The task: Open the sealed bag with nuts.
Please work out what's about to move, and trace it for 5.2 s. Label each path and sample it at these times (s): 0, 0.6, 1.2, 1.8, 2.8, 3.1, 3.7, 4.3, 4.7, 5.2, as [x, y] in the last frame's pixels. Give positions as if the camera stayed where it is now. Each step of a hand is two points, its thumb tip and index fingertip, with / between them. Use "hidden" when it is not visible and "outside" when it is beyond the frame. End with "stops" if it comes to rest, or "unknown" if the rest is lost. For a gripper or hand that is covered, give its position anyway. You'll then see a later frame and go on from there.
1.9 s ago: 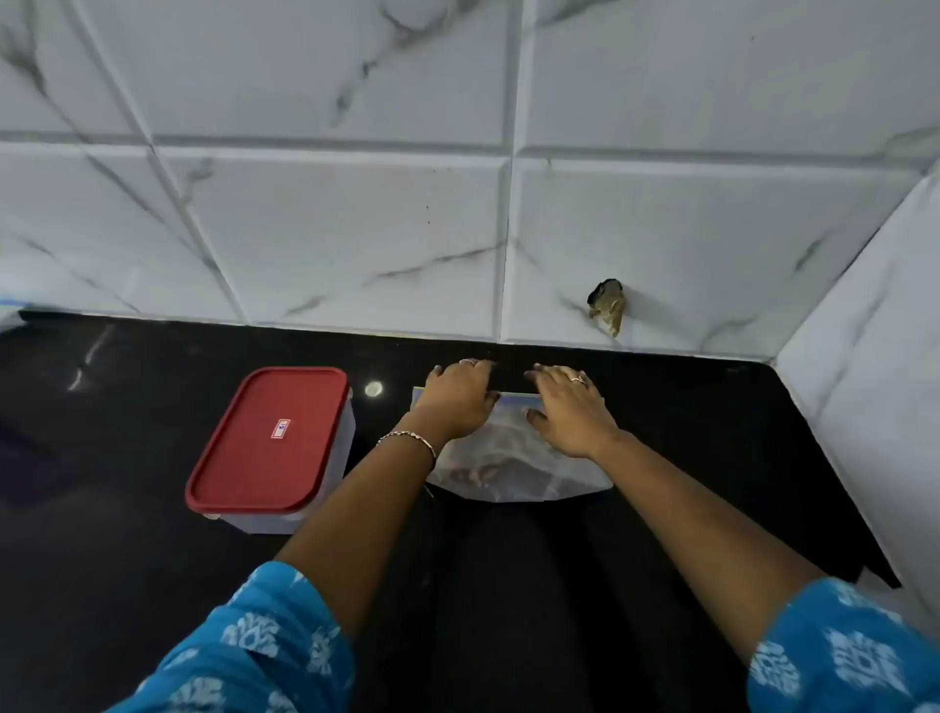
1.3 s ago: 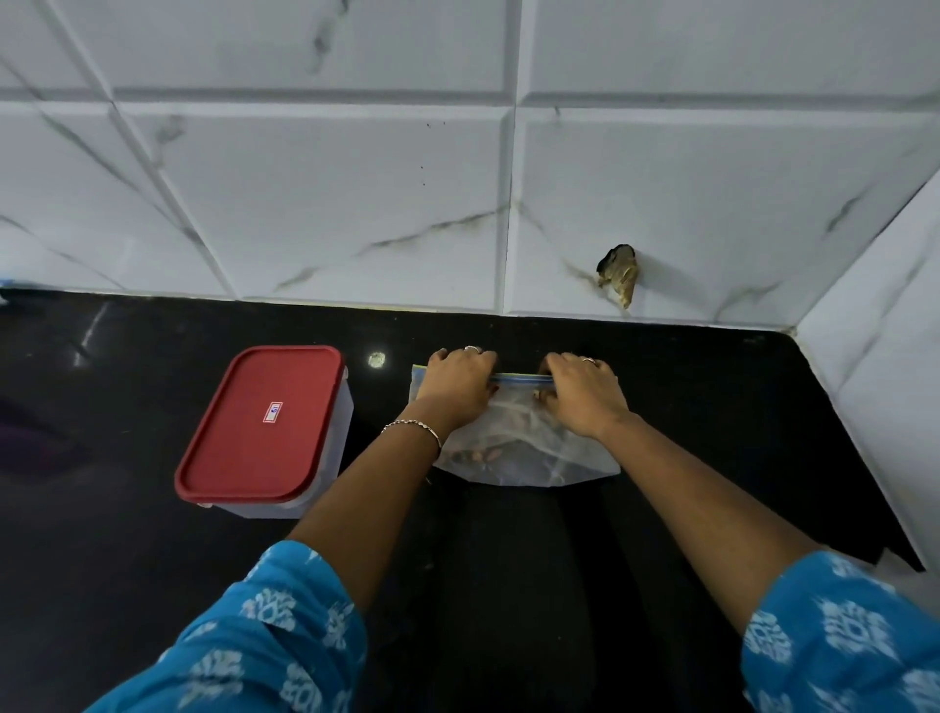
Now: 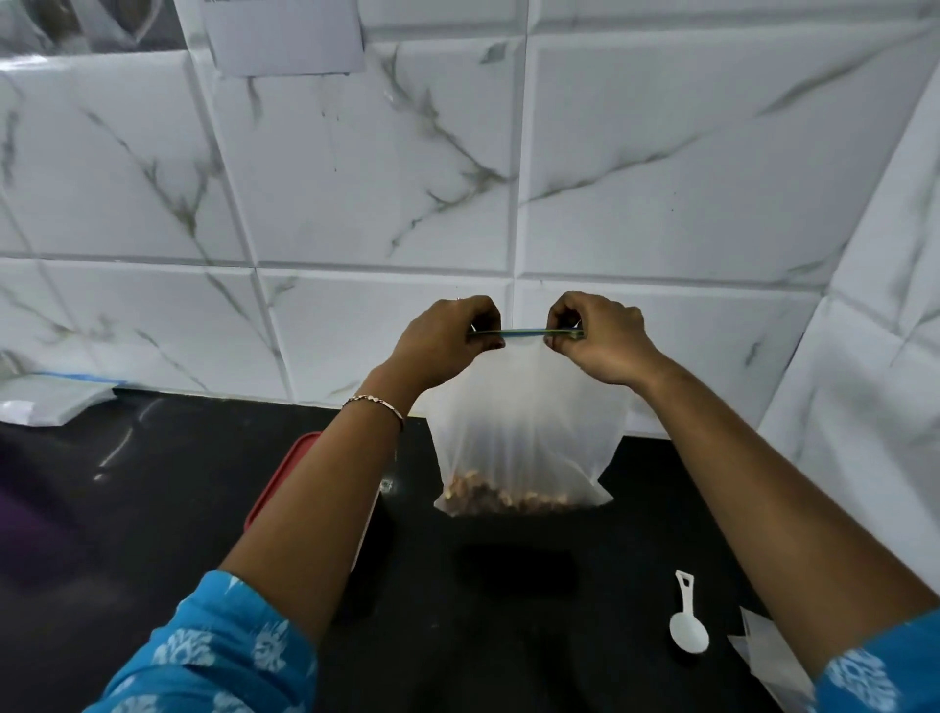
zip-top bag of nuts: [523, 429] [518, 464] [504, 472] [521, 476] [518, 478] [509, 491] [509, 494] [512, 513] [513, 511] [514, 531]
left hand: [499, 340]/[491, 332] [508, 388]/[500, 373] [506, 407]/[484, 441] [455, 404]/[437, 401] [444, 436]/[456, 426] [418, 471]/[427, 451] [453, 419]/[459, 443] [455, 458]/[440, 467] [444, 463]/[466, 459] [443, 490]/[448, 521]
right hand: [548, 334]/[551, 329] [518, 366]/[519, 390] [542, 408]/[486, 353] [578, 404]/[550, 411] [595, 418]/[601, 423] [603, 434]/[594, 435] [573, 447]/[569, 440] [563, 455]/[569, 468] [587, 478]/[569, 472] [588, 496]/[580, 502]

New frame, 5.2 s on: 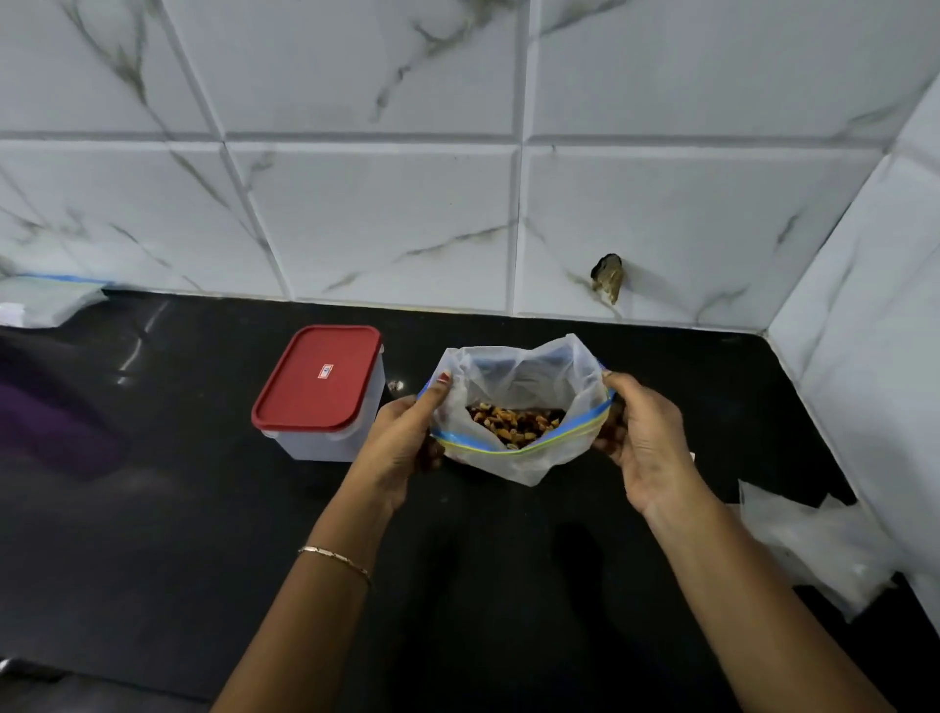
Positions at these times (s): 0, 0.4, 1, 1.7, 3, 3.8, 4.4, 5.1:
zip-top bag of nuts: [520, 412] [515, 388] [540, 343] [542, 355] [539, 381] [539, 420] [540, 402] [547, 399]
left hand: [447, 375]/[453, 405] [429, 347]/[431, 353] [447, 296]/[466, 306] [483, 353]/[486, 333] [460, 353]/[469, 352] [509, 405]/[462, 384] [462, 383]/[477, 361] [504, 425]/[506, 343]
right hand: [598, 377]/[589, 383] [602, 353]/[603, 345] [618, 300]/[615, 296] [594, 342]/[601, 328] [630, 359]/[615, 347] [564, 401]/[587, 399] [614, 412]/[599, 405] [588, 428]/[588, 347]

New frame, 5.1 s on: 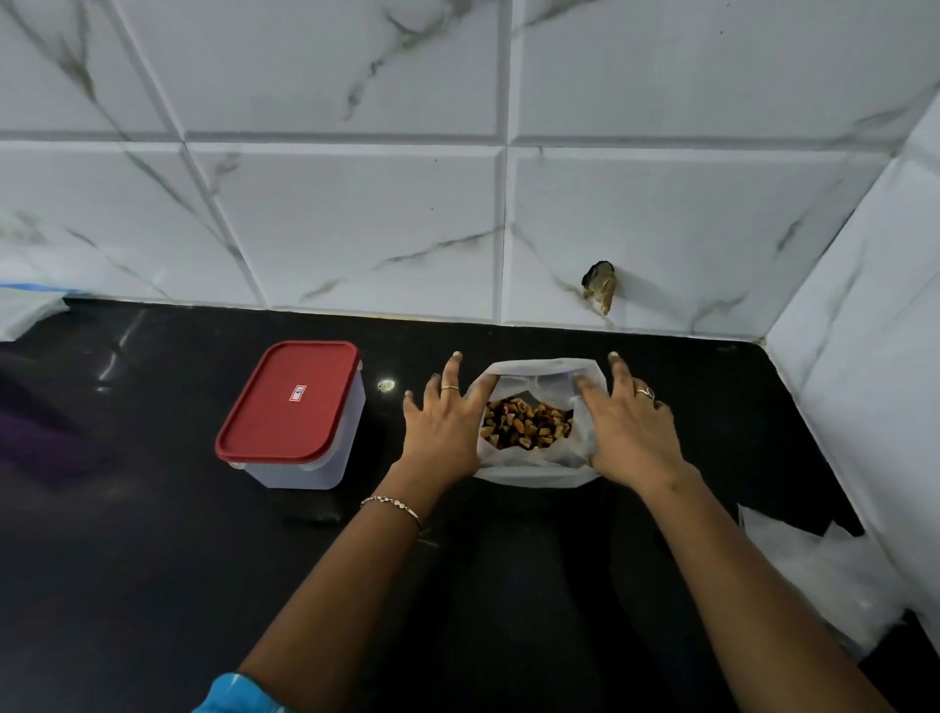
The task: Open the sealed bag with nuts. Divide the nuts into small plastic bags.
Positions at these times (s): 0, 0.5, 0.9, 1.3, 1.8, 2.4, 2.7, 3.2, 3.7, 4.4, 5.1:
small clear plastic bag: hidden hidden hidden hidden [869, 585] [919, 564] [798, 520] [604, 479] [519, 469] [471, 458] [479, 453]
left hand: [491, 450]/[492, 363] [499, 446]/[483, 375] [505, 446]/[500, 381] [604, 456]/[615, 417] [763, 598]/[781, 571] [826, 556]/[825, 549] [796, 504]/[781, 506] [597, 462]/[601, 472] [508, 475]/[512, 469] [441, 449]/[443, 447] [468, 456]/[464, 456]
right hand: [580, 454]/[579, 366] [576, 456]/[577, 382] [576, 463]/[572, 397] [675, 464]/[671, 436] [832, 637]/[849, 584] [939, 580]/outside [787, 517]/[797, 514] [603, 486]/[596, 477] [509, 457]/[513, 467] [496, 458]/[504, 462] [487, 447]/[483, 431]

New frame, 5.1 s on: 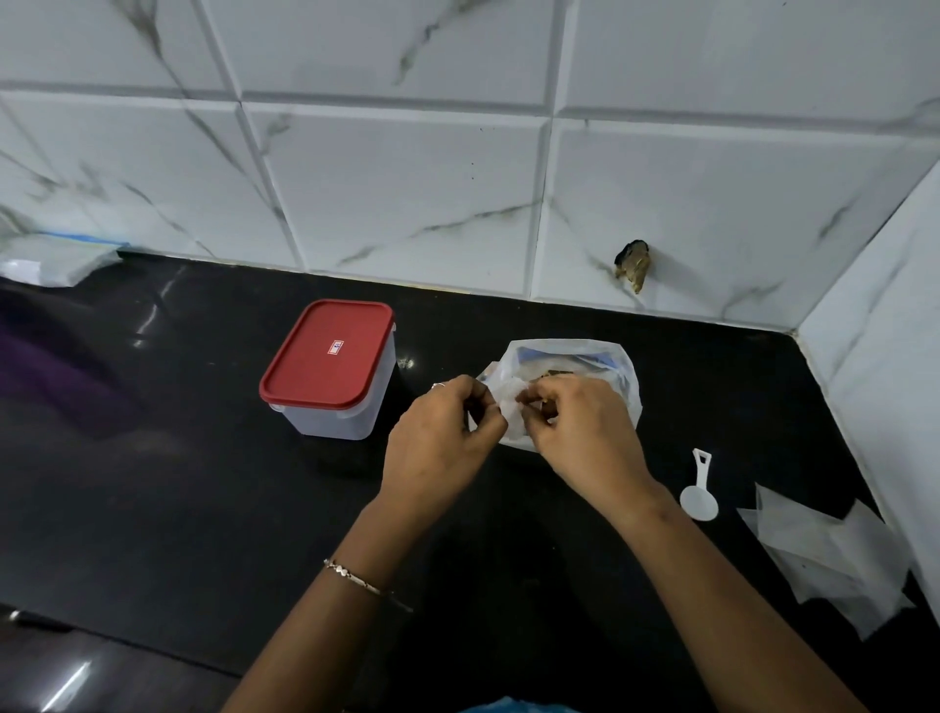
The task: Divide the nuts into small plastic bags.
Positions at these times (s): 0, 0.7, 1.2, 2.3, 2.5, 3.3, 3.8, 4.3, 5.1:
small clear plastic bag: [508, 407] [508, 404] [512, 411] [617, 463] [617, 463] [494, 426] stops
white plastic measuring spoon: [699, 492] [699, 492] [699, 492] [703, 493] [696, 490] [594, 384] [583, 379] stops
left hand: [499, 407]/[495, 407] [502, 429]/[494, 360] [545, 444]/[530, 375] [646, 491]/[640, 437] [646, 489]/[640, 437] [513, 440]/[510, 400] [532, 435]/[515, 401] [520, 430]/[515, 408] [523, 427]/[514, 404]
right hand: [516, 402]/[513, 388] [503, 410]/[537, 374] [523, 405]/[519, 378] [703, 484]/[693, 460] [718, 483]/[700, 466] [622, 379]/[616, 408] [592, 411]/[584, 381] [597, 392]/[585, 373] [597, 393]/[587, 377]

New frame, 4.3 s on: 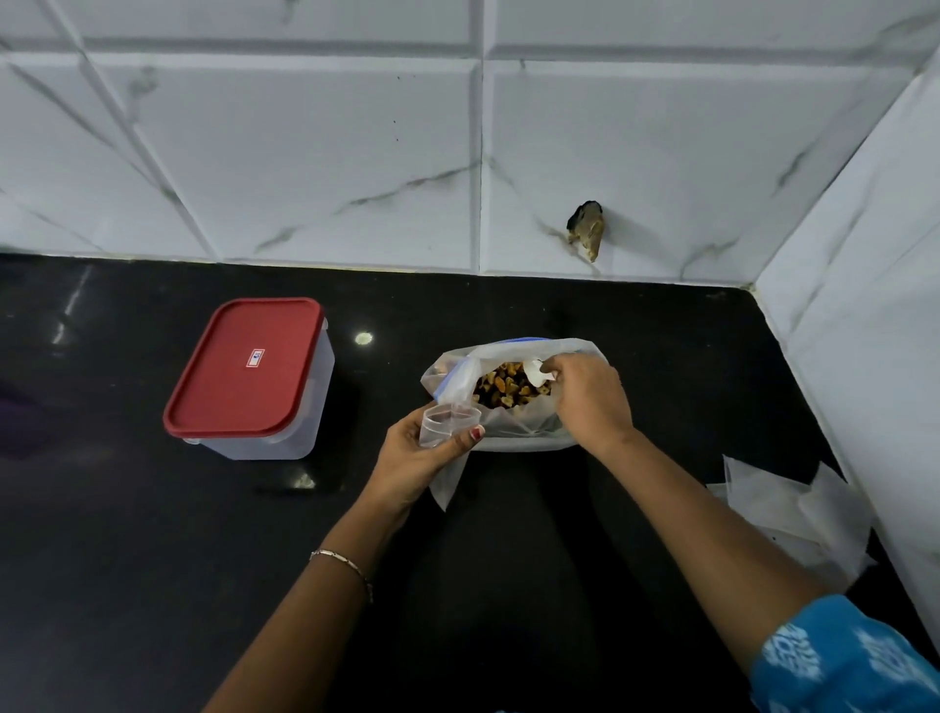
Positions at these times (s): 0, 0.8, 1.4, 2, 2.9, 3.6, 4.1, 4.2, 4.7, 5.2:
small clear plastic bag: [449, 440] [454, 436] [458, 437] [443, 435] [491, 406] [497, 397] [495, 393] [493, 396] [468, 400] [461, 399]
white plastic measuring spoon: [539, 373] [541, 374] [506, 397] [502, 393] [536, 387] [511, 390] [527, 380] [536, 379] [533, 370] [521, 375]
left hand: [477, 435]/[469, 410] [480, 431]/[469, 404] [487, 435]/[478, 408] [472, 431]/[462, 404] [533, 416]/[503, 384] [540, 398]/[507, 370] [538, 397]/[501, 368] [537, 399]/[498, 367] [506, 398]/[469, 370] [496, 402]/[463, 368]
right hand: [558, 377]/[544, 356] [558, 378]/[546, 360] [530, 395]/[514, 387] [528, 403]/[511, 399] [570, 395]/[552, 385] [534, 416]/[512, 372] [560, 395]/[543, 368] [567, 392]/[562, 368] [551, 375]/[541, 357] [534, 382]/[524, 362]

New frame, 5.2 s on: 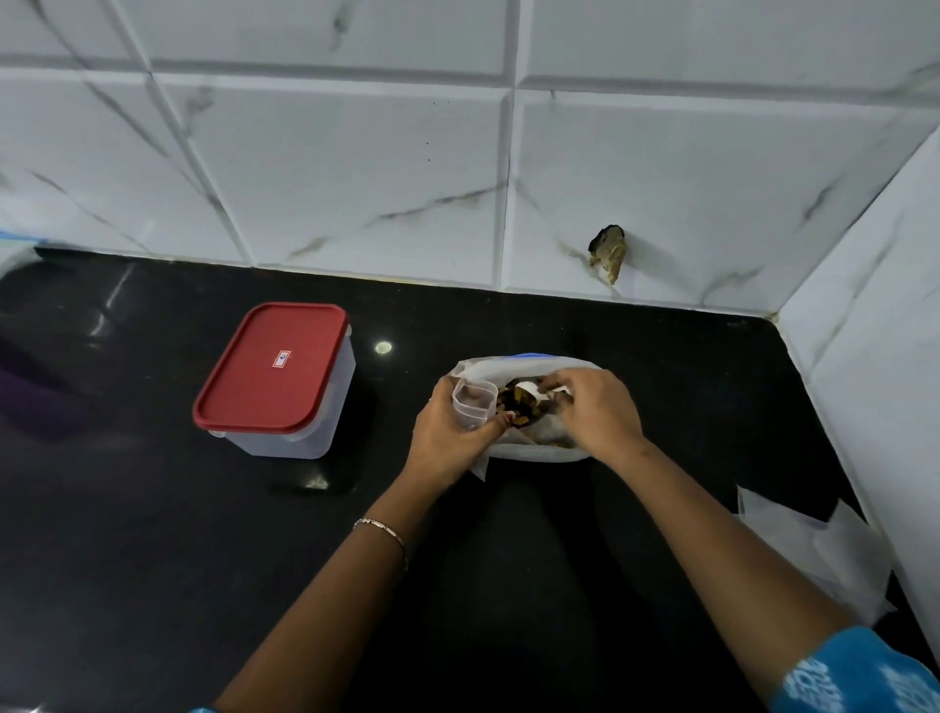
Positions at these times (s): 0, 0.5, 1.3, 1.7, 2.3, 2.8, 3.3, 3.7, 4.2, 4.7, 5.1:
small clear plastic bag: [474, 410] [469, 425] [471, 424] [467, 419] [479, 426] [483, 428] [490, 419] [487, 416] [479, 425] [459, 429] [470, 456]
white plastic measuring spoon: [535, 391] [536, 404] [515, 420] [514, 406] [532, 423] [538, 402] [498, 414] [497, 404] [513, 407] [569, 436] [570, 468]
left hand: [509, 416]/[479, 381] [505, 431]/[482, 393] [507, 435]/[490, 399] [503, 429]/[483, 384] [517, 439]/[499, 388] [521, 441]/[495, 400] [526, 426]/[507, 398] [530, 424]/[502, 388] [530, 426]/[498, 387] [500, 428]/[469, 391] [515, 455]/[483, 419]
right hand: [548, 399]/[539, 378] [551, 400]/[538, 395] [543, 425]/[528, 421] [542, 420]/[531, 415] [556, 442]/[542, 433] [575, 424]/[557, 411] [534, 443]/[513, 420] [540, 439]/[520, 410] [550, 426]/[538, 403] [606, 467]/[595, 449] [607, 494]/[606, 480]

